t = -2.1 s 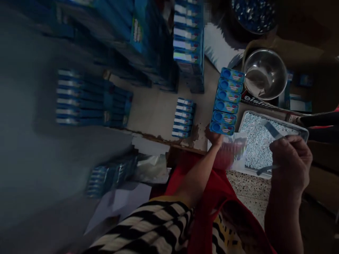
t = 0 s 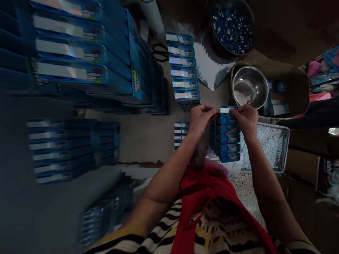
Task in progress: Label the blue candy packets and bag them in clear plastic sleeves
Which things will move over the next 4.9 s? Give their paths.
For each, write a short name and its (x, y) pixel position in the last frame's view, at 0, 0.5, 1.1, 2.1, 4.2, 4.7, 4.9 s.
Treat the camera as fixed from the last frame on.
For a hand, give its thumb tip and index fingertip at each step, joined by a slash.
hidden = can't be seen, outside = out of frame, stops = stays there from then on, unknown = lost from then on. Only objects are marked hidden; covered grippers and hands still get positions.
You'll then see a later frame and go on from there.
holographic sticker sheet: (230, 167) (230, 167) (230, 167) (230, 167) (240, 168) (228, 166) (233, 167)
holographic sticker strip: (233, 130) (243, 122) (236, 132) (223, 121) (226, 119) stops
left hand: (222, 106)/(215, 110) (214, 113)/(208, 115) (235, 136)/(226, 135) (220, 119)/(213, 122) unknown
right hand: (230, 109)/(236, 113) (245, 103)/(249, 109) (245, 105)/(246, 115) (231, 118)/(240, 116) (245, 158)/(244, 153) (231, 154)/(226, 149) (227, 152)/(224, 152)

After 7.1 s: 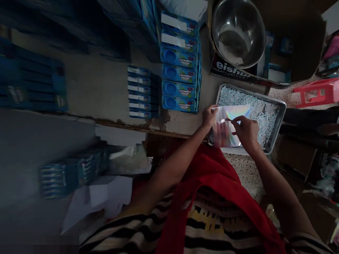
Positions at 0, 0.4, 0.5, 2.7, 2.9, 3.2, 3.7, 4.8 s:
holographic sticker strip: (229, 121) (235, 118) (234, 118) (175, 56) stops
holographic sticker strip: (235, 133) (249, 141) (249, 143) hidden (200, 66) (178, 64) (168, 74) (167, 70)
right hand: (232, 120)/(232, 123) (239, 121)/(244, 123) (240, 121)/(244, 123) (198, 54)/(211, 58) (192, 12)/(208, 42) outside/(187, 32) (177, 68)/(202, 63) (185, 71)/(192, 61)

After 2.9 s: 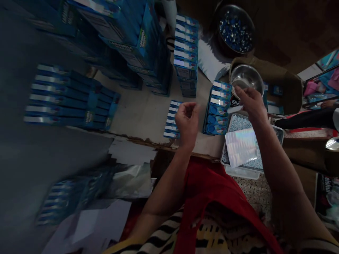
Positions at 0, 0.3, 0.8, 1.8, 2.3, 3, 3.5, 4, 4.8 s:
holographic sticker strip: (235, 109) (230, 112) (218, 114) (212, 110) (214, 111) stops
left hand: (202, 105)/(197, 106) (225, 110)/(219, 114) (214, 110)/(207, 113) (207, 106)/(202, 109) (207, 110)/(203, 112) (208, 156)/(206, 154) (232, 135)/(230, 133) (233, 132)/(233, 132) (237, 130)/(236, 130)
right hand: (235, 88)/(240, 98) (232, 84)/(235, 98) (224, 111)/(235, 108) (221, 110)/(227, 105) (220, 110)/(228, 104) (245, 139)/(248, 135) (238, 160)/(239, 161) (239, 134)/(236, 129) (251, 143)/(250, 144)

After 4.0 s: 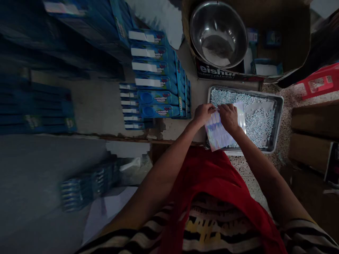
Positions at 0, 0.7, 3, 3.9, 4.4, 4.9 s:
holographic sticker sheet: (225, 128) (223, 127) (202, 134) stops
holographic sticker strip: hidden (224, 119) (157, 98) (135, 96) stops
holographic sticker strip: hidden (230, 130) (167, 113) (123, 120) (138, 115) (141, 111)
left hand: (214, 110)/(215, 110) (215, 107)/(216, 107) (148, 94)/(148, 105) (102, 118)/(123, 119) (123, 111)/(128, 119) (124, 106)/(130, 112)
right hand: (219, 111)/(217, 106) (230, 121)/(230, 122) (156, 92)/(175, 94) (83, 105)/(138, 97) (150, 109)/(163, 99) (159, 107)/(160, 96)

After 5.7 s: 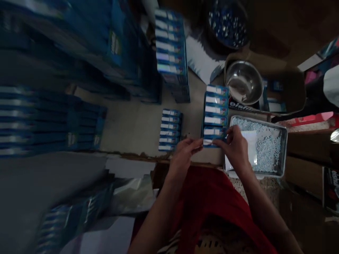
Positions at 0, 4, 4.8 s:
right hand: (217, 137)/(228, 135) (216, 163)/(214, 170) (246, 136)/(241, 130)

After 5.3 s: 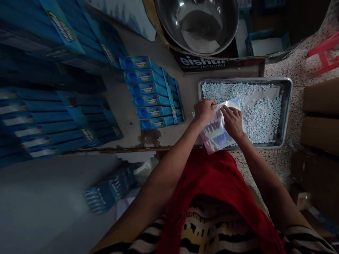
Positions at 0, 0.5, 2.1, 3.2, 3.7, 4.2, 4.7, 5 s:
holographic sticker sheet: (220, 127) (224, 128) (156, 124) stops
holographic sticker strip: hidden (229, 118) (121, 60) (137, 61) (130, 59) stops
holographic sticker strip: hidden hidden hidden (158, 80) (118, 67) (126, 77) (131, 74) (133, 74)
left hand: (214, 106)/(216, 108) (220, 104)/(222, 104) (110, 54)/(110, 62) (129, 64)/(131, 71) (66, 58)/(115, 73) (113, 71)/(116, 82) (123, 71)/(122, 78) (123, 71)/(124, 78)
right hand: (225, 116)/(219, 108) (236, 118)/(235, 120) unknown

